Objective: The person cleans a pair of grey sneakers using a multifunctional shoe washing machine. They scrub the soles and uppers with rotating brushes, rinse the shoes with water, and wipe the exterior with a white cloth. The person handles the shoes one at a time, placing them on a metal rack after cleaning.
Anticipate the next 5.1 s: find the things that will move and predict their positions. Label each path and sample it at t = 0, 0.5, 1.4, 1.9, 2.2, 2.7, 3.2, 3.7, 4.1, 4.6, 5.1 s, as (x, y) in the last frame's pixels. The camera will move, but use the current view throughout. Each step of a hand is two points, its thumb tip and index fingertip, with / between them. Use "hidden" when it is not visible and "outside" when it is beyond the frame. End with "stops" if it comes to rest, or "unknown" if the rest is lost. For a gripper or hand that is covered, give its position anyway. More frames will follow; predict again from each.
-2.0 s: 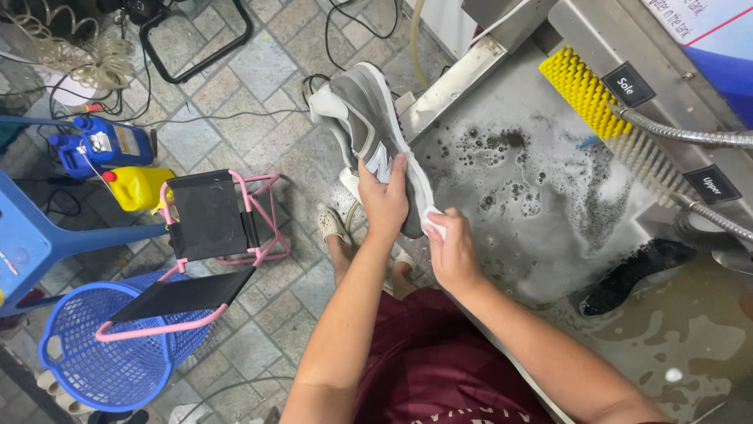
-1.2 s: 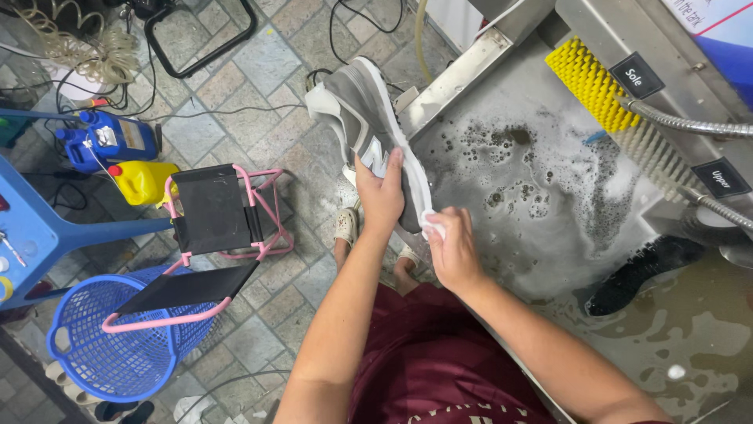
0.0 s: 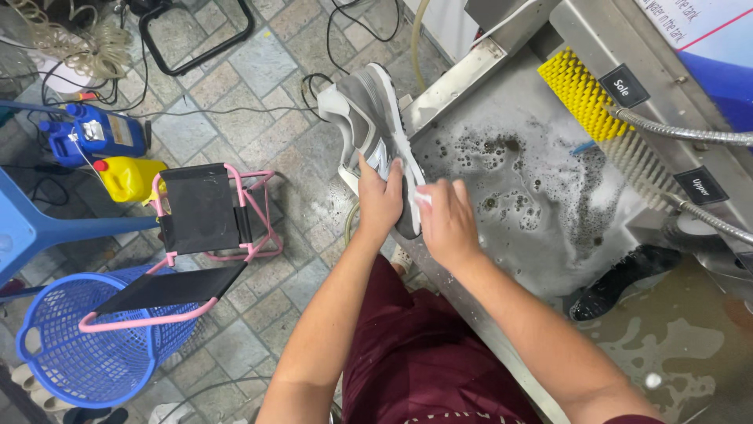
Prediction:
grey sneaker: (379, 141) (377, 140) (374, 139) (380, 129) (383, 136) (389, 130) (395, 112) (430, 83) (409, 97) (368, 123) (385, 122)
white cleaning sponge: (422, 197) (461, 172) (425, 195) (424, 163) (419, 165) (417, 99) (443, 81) (503, 84) (474, 121) (423, 177) (419, 128)
left hand: (396, 161)/(375, 139) (386, 156)/(365, 135) (389, 161)/(371, 137) (393, 148)/(378, 122) (394, 152)/(380, 127) (401, 152)/(354, 104) (406, 71)/(407, 54) (423, 135)/(416, 113) (426, 152)/(418, 151) (391, 167)/(389, 154) (400, 173)/(384, 175)
right hand: (418, 202)/(424, 190) (460, 167)/(459, 157) (411, 162)/(428, 180) (427, 173)/(427, 150) (417, 167)/(424, 152) (412, 103)/(427, 98) (438, 78)/(449, 56) (496, 79)/(502, 54) (466, 120)/(470, 101) (418, 177)/(421, 159) (413, 127)/(416, 114)

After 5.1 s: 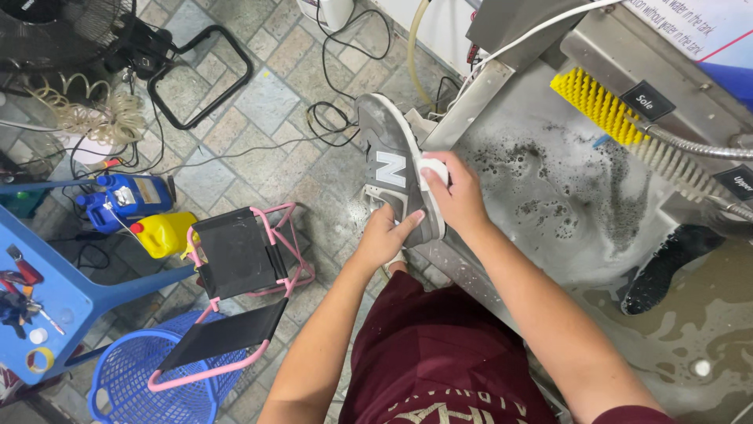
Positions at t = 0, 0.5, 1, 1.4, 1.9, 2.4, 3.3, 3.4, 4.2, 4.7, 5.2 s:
grey sneaker: (398, 168) (396, 166) (389, 168) (390, 167) (381, 174) (369, 179) (367, 188) stops
white cleaning sponge: (433, 172) (430, 171) (442, 216) (439, 213) (444, 229) (533, 244) (429, 177) (435, 182) (440, 204) (438, 209) (434, 194)
left hand: (420, 214)/(405, 217) (419, 212)/(418, 211) (417, 208)/(418, 211) (416, 209)/(416, 204) (395, 188)/(399, 181) (396, 217)/(388, 198) (414, 219)/(402, 201) (408, 214)/(399, 199) (404, 209)/(402, 195) (399, 206)/(398, 193) (408, 210)/(407, 195)
right hand: (427, 172)/(428, 160) (424, 170)/(425, 161) (438, 214)/(434, 205) (436, 211)/(434, 201) (439, 228)/(443, 220) (529, 247)/(546, 231) (422, 183)/(422, 163) (431, 188)/(431, 169) (439, 201)/(455, 198) (430, 207)/(443, 194) (428, 190)/(434, 184)

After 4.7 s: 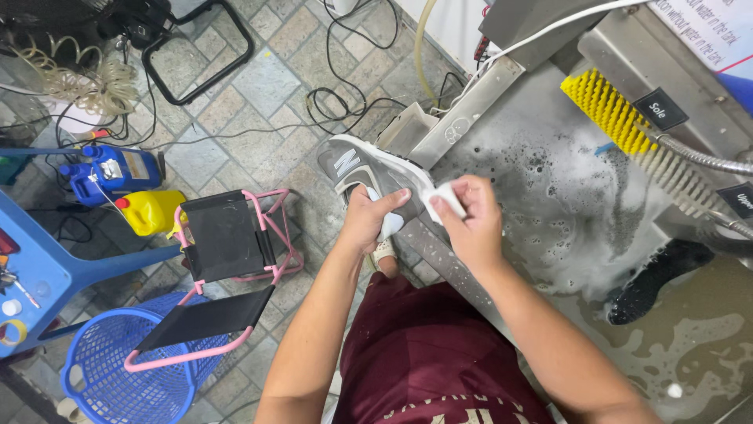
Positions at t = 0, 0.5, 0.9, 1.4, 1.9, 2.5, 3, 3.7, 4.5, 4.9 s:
grey sneaker: (373, 178) (373, 174) (370, 176) (373, 173) (380, 173) (382, 160) (381, 157) (374, 174) (384, 183) (394, 197)
white cleaning sponge: (445, 201) (442, 186) (433, 174) (430, 165) (435, 168) (459, 207) (430, 186) (437, 226) (415, 187) (426, 215)
left hand: (405, 197)/(404, 183) (414, 201)/(414, 186) (417, 208)/(417, 194) (416, 205)/(416, 190) (424, 211)/(424, 193) (383, 166)/(389, 151) (375, 148)/(387, 141) (403, 218)/(406, 209) (386, 231)/(382, 209) (386, 231)/(389, 220)
right hand: (437, 199)/(451, 187) (436, 182)/(442, 176) (430, 168)/(437, 166) (425, 156)/(432, 157) (431, 157)/(436, 158) (459, 205)/(467, 190) (428, 190)/(437, 176) (435, 231)/(437, 216) (409, 185)/(420, 176) (424, 213)/(429, 202)

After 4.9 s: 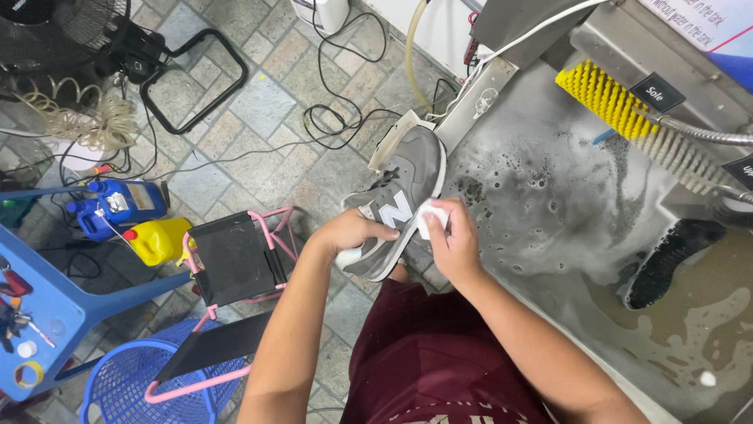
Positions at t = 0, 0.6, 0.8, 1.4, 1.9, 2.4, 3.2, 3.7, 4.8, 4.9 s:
grey sneaker: (399, 203) (401, 207) (401, 205) (403, 215) (404, 216) (403, 218) (403, 221) (404, 221) (459, 212) (474, 216)
white cleaning sponge: (432, 219) (455, 138) (459, 163) (465, 170) (465, 164) (459, 181) (431, 247) (415, 272) (559, 282) (574, 293)
left hand: (393, 237)/(395, 226) (394, 238)/(397, 226) (393, 235)/(398, 222) (396, 240)/(402, 216) (399, 243)/(406, 217) (396, 244)/(405, 217) (398, 250)/(407, 222) (397, 249)/(403, 222) (444, 251)/(452, 228) (461, 254)/(471, 229)
right hand: (429, 217)/(434, 206) (459, 124)/(463, 122) (457, 162)/(468, 150) (462, 162)/(461, 154) (460, 154)/(459, 155) (455, 173)/(459, 172) (426, 242)/(434, 235) (410, 269)/(412, 262) (560, 287)/(570, 268) (587, 294)/(613, 279)

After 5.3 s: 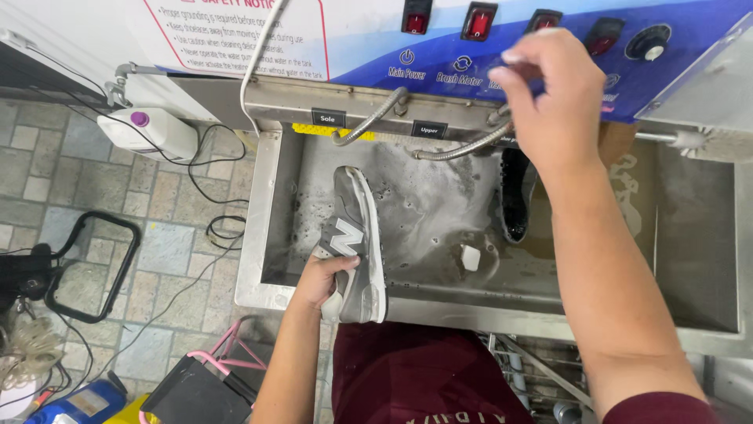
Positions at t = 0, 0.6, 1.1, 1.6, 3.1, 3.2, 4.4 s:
grey sneaker: (354, 244) (371, 232) (373, 222) (393, 215) (390, 210) (391, 211) (395, 195)
left hand: (354, 263)/(355, 233) (371, 256)/(373, 227) (346, 205)/(366, 196) (365, 193)/(362, 199) (372, 189)/(374, 189) (371, 191)/(374, 189) (372, 198)/(380, 170)
right hand: (501, 74)/(520, 64) (414, 14)/(425, 11) (406, 237)/(435, 201) (407, 194)/(412, 174) (405, 197)/(412, 176) (407, 197)/(410, 176) (411, 198)/(421, 169)

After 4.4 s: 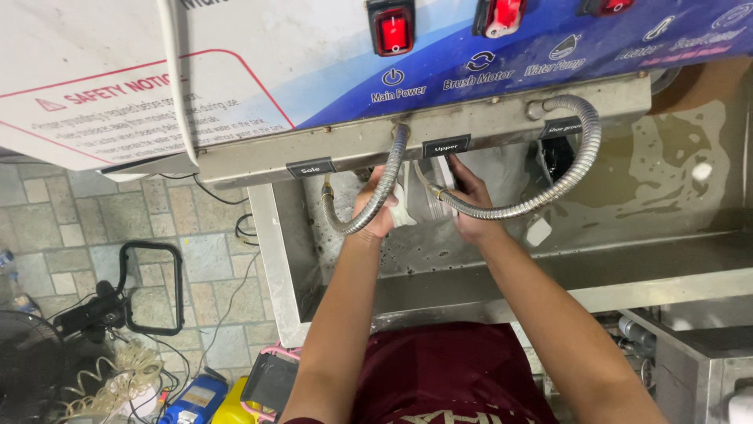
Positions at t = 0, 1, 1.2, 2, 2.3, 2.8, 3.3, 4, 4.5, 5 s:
grey sneaker: (419, 193) (409, 185) (412, 200) (420, 216) (417, 204) (419, 206) (413, 193) (411, 208) stops
left hand: (393, 202)/(394, 166) (395, 171)/(398, 169) (390, 165)/(395, 161) (393, 185)/(390, 172) (386, 167)/(389, 161) (395, 186)/(390, 165) (386, 165)/(389, 159) (383, 201)/(380, 176) (375, 188)/(379, 182) (379, 198)/(389, 174)
right hand: (438, 195)/(443, 153) (411, 188)/(428, 146) (422, 173)/(426, 160) (424, 193)/(432, 153) (429, 162)/(428, 154) (433, 174)/(433, 148) (434, 154)/(428, 144) (421, 206)/(429, 151) (410, 177)/(423, 157) (424, 211)/(434, 156)

